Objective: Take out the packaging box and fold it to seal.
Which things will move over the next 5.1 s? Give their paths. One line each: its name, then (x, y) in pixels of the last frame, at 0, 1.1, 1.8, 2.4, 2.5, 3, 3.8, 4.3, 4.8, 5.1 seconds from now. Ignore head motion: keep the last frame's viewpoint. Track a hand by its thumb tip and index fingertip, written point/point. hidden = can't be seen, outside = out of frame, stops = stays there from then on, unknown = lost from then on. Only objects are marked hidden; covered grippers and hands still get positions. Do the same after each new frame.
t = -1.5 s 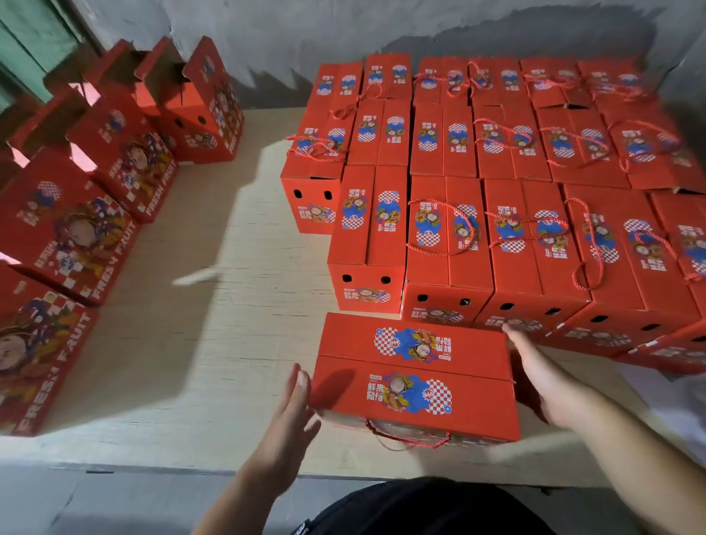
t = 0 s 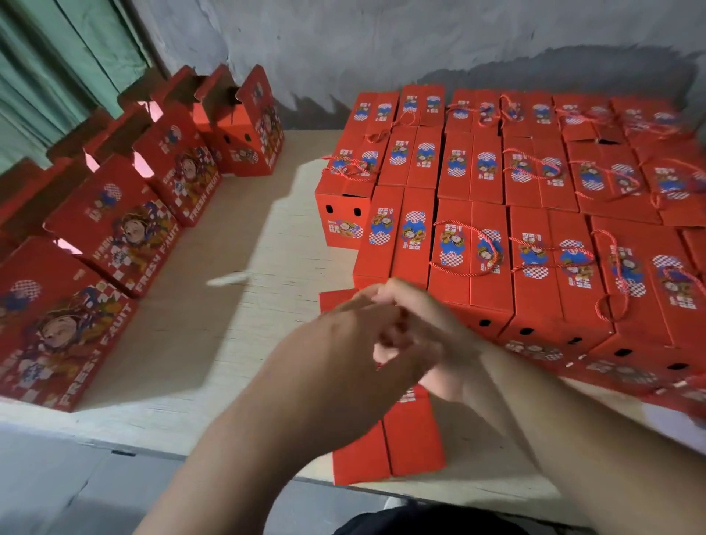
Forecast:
red fruit gift box: (384, 408) (312, 256) (333, 244) (334, 233) stops
red fruit gift box: (53, 322) (53, 322) (53, 322) (53, 322) (53, 322) (53, 322) (64, 342) (336, 374) (462, 399) (451, 412)
left hand: (433, 337)/(411, 343) (294, 266)/(296, 270) (305, 243)/(309, 246) (303, 257)/(301, 255) (292, 265)/(291, 259) (102, 254)/(65, 219) (143, 321)/(135, 327) (389, 428)/(386, 429) (476, 447)/(434, 388) (433, 422)/(396, 377)
right hand: (364, 301)/(357, 323) (344, 211)/(342, 197) (380, 245)/(397, 223) (379, 257)/(391, 242) (344, 259)/(353, 236) (282, 270)/(284, 252) (293, 277)/(283, 243) (377, 335)/(379, 309) (513, 366)/(509, 344) (525, 396)/(514, 375)

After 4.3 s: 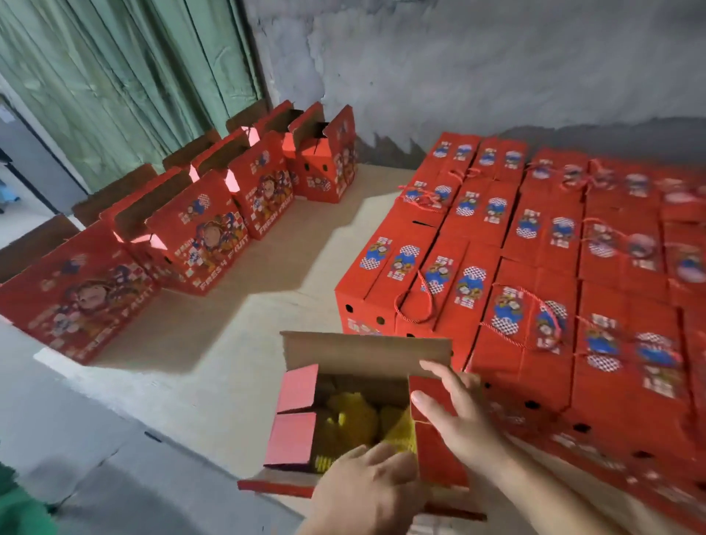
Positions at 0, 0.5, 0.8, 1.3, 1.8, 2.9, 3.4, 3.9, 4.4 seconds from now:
red fruit gift box: (362, 425) (531, 522) outside outside outside outside outside outside outside
left hand: (406, 503)/(402, 503) outside/(463, 473) (455, 513)/(423, 446) (425, 484)/(410, 476) (432, 469)/(405, 473) (431, 474)/(421, 416) (441, 469)/(418, 402) (398, 487)/(388, 478) outside/(374, 519)
right hand: (411, 393)/(418, 366) (562, 473)/(561, 444) (571, 517)/(561, 485) (542, 524)/(552, 525) (529, 513)/(539, 516) (506, 507)/(490, 440) (515, 503)/(511, 436) (573, 506)/(558, 493) (545, 457)/(527, 427)

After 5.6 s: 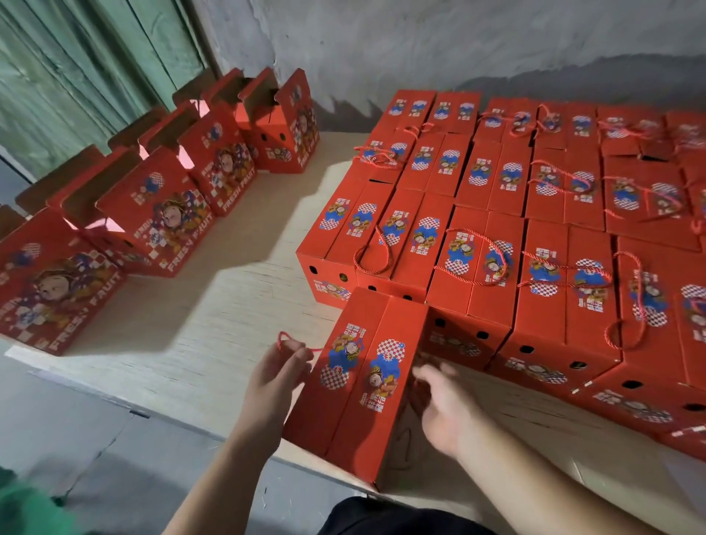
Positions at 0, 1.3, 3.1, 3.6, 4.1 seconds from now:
red fruit gift box: (360, 381) (238, 338) hidden hidden hidden
left hand: (306, 352)/(308, 358) (225, 205)/(235, 208) unknown
right hand: (410, 374)/(417, 359) (403, 276)/(408, 256) unknown

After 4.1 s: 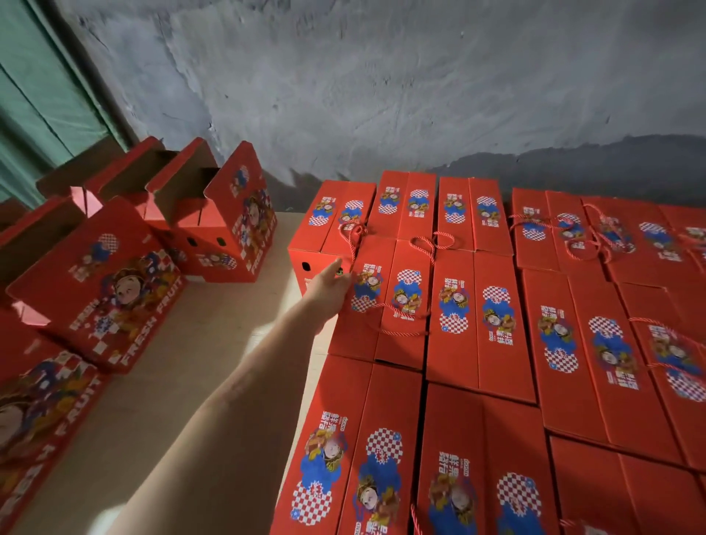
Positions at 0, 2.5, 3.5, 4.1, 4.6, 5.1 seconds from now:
red fruit gift box: (33, 408) hidden outside outside outside outside

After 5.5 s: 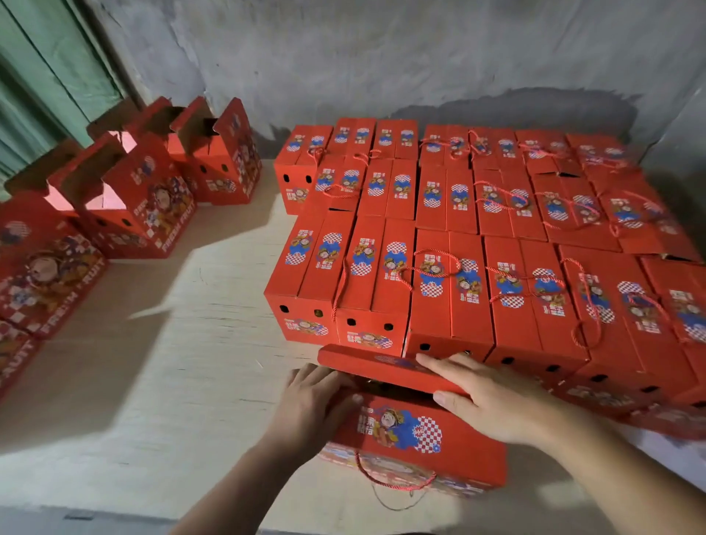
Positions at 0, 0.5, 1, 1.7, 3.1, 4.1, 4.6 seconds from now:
red fruit gift box: (410, 419) (410, 429) (402, 429) (406, 429) (413, 437) (410, 435) (407, 434)
left hand: (360, 392)/(351, 389) (357, 387)/(344, 396) (349, 409)/(345, 398) (357, 399)/(336, 385) (360, 395)/(333, 366) (358, 405)/(353, 361) (377, 403)/(342, 337)
right hand: (434, 394)/(417, 350) (436, 398)/(422, 358) (439, 417)/(439, 378) (448, 459)/(447, 423) (425, 383)/(430, 343) (416, 417)/(406, 368) (439, 398)/(448, 356)

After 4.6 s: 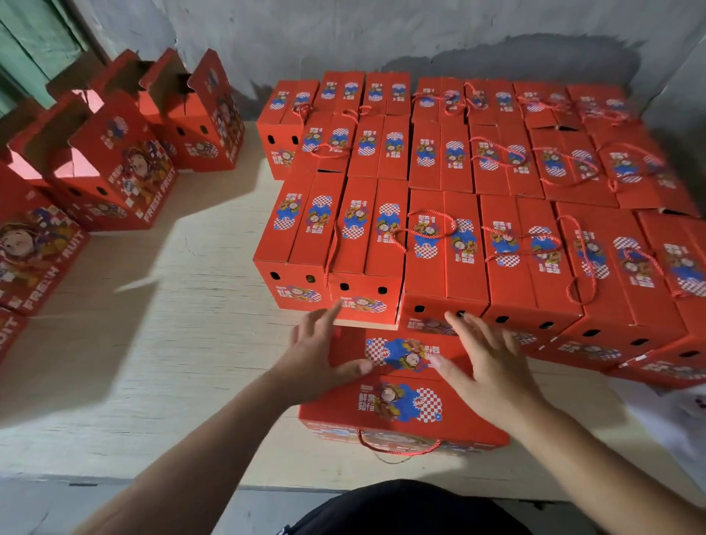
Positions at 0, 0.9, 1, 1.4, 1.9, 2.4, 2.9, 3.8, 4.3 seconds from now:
red fruit gift box: (403, 392) (402, 396) (401, 395) (399, 416) (276, 372) (267, 358) (252, 347) (188, 321) (240, 201)
left hand: (373, 364)/(336, 300) (404, 434)/(406, 440) (401, 402)/(411, 416) (379, 303)/(404, 336) (302, 433)/(232, 387) (332, 437)/(305, 385) (320, 416)/(263, 365) (202, 369)/(143, 312) (259, 223)/(219, 195)
right hand: (435, 356)/(443, 316) (377, 347)/(382, 346) (383, 364)/(389, 367) (374, 351)/(377, 337) (231, 350)/(224, 319) (330, 275)/(339, 256) (338, 287)/(356, 249) (349, 296)/(361, 255) (348, 297)/(359, 256)

